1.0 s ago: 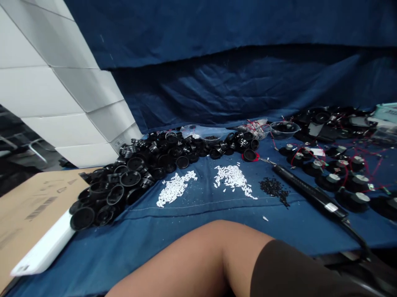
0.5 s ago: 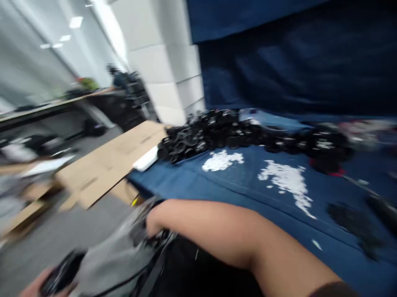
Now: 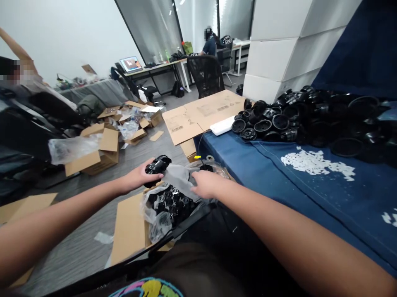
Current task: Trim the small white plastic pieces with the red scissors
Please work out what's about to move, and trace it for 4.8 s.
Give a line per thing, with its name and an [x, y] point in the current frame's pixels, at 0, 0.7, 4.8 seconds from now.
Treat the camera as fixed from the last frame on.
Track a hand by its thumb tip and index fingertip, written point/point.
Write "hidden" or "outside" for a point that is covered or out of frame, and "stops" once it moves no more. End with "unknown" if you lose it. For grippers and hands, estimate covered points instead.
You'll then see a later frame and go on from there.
handful of black plastic parts: [158, 168] [162, 184] outside
left hand: [165, 177]/[162, 166] [169, 184]/[170, 185] outside

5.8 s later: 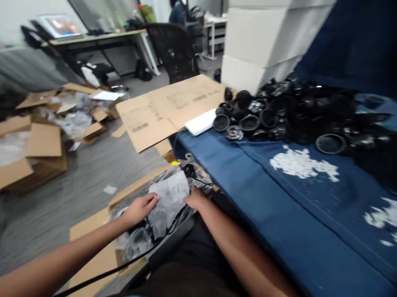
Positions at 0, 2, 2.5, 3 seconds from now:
translucent white packing sheet: [169, 195] [178, 194] [157, 199] [165, 196]
left hand: [159, 198]/[156, 204] [183, 186]/[184, 190] [161, 188]/[165, 194] [164, 186]/[167, 190]

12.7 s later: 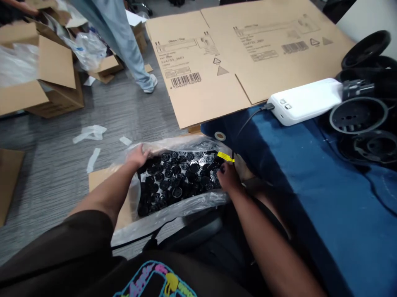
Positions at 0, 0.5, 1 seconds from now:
large clear plastic liner bag: [171, 186] [168, 178] [168, 178]
right hand: [217, 171]/[222, 167] [221, 161]/[224, 157] [215, 166]/[217, 166]

